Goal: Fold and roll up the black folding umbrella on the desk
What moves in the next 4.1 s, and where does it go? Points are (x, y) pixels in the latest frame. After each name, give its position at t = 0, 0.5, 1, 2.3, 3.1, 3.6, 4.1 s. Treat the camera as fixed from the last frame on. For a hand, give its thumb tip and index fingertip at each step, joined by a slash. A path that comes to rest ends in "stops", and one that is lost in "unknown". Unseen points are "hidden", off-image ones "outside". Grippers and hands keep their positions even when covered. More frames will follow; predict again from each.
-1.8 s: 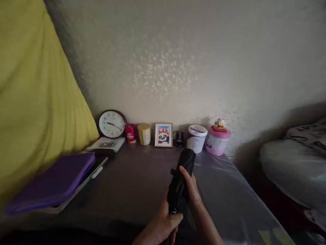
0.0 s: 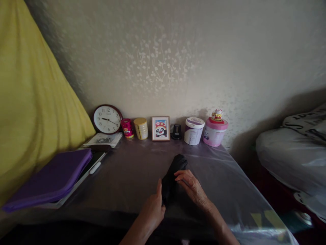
black folding umbrella: (172, 180) (172, 181) (170, 181) (169, 181) (171, 180) (172, 177) (163, 175)
left hand: (161, 205)/(159, 180) (160, 206)/(160, 180) (161, 203)/(158, 181) (160, 202)/(162, 182) (161, 202)/(161, 181) (158, 202)/(165, 183) (147, 188)/(146, 171)
right hand: (179, 180)/(176, 181) (175, 175)/(172, 176) (179, 173)/(177, 172) (169, 173)/(167, 173) (186, 177)/(184, 175) (198, 185)/(195, 185) (197, 186)/(194, 185)

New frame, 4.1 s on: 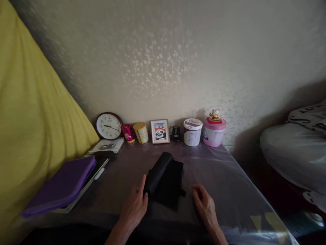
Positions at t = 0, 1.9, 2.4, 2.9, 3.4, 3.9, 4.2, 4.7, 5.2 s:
black folding umbrella: (161, 179) (174, 183) (170, 179) (175, 182) (178, 185) (177, 183) (178, 182) (175, 183) (173, 187)
left hand: (146, 193)/(145, 176) (157, 211)/(152, 220) (164, 201)/(163, 206) unknown

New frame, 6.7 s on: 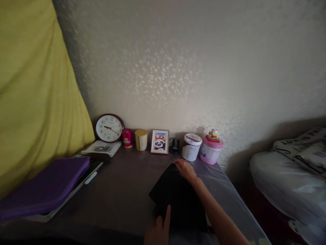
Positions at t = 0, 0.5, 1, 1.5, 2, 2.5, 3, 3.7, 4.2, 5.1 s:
left hand: (158, 233)/(168, 207) (158, 230)/(168, 208) (159, 231)/(168, 209) (159, 231)/(168, 209) (159, 228)/(168, 209) (159, 230)/(164, 207) (159, 232)/(164, 208) (169, 231)/(160, 202) unknown
right hand: (178, 164)/(174, 162) (177, 166)/(174, 164) (176, 166)/(175, 167) (174, 163)/(173, 166) (171, 162)/(171, 165) (169, 167)/(169, 169) (163, 183)/(162, 186) (170, 170)/(169, 173) (203, 189)/(202, 188) (175, 197)/(176, 189)

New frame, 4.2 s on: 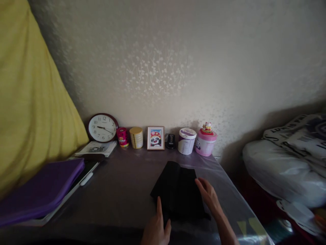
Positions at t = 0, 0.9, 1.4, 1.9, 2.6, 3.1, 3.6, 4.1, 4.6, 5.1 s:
right hand: (198, 180)/(197, 179) (172, 189)/(172, 182) (164, 191)/(163, 182) (161, 197)/(158, 190) (166, 182)/(162, 182) (165, 170)/(164, 166) (176, 189)/(172, 188) (198, 188)/(196, 188) (191, 183)/(190, 181) (172, 174)/(174, 169)

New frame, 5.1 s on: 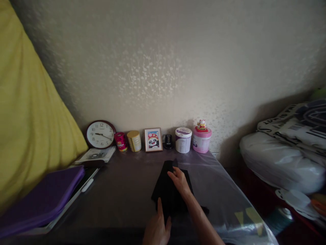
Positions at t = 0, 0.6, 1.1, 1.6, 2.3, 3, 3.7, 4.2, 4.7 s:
left hand: (167, 216)/(159, 199) (166, 217)/(159, 197) (166, 218)/(162, 196) (166, 218)/(157, 195) (166, 219)/(162, 205) (165, 215)/(157, 196) (163, 213)/(156, 196) (163, 216)/(157, 197) (164, 219)/(154, 195)
right hand: (169, 172)/(171, 167) (162, 177)/(164, 172) (161, 184)/(157, 184) (165, 173)/(162, 170) (155, 200)/(153, 205) (182, 179)/(179, 177) (184, 173)/(183, 176) (171, 166)/(172, 163) (165, 170)/(167, 166)

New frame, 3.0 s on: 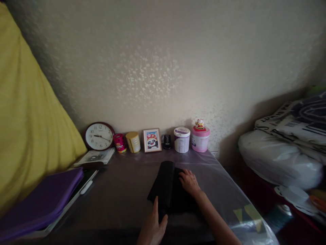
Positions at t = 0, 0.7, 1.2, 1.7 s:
right hand: (181, 179)/(179, 177) (183, 172)/(182, 176) (170, 166)/(171, 163) (164, 170)/(166, 166)

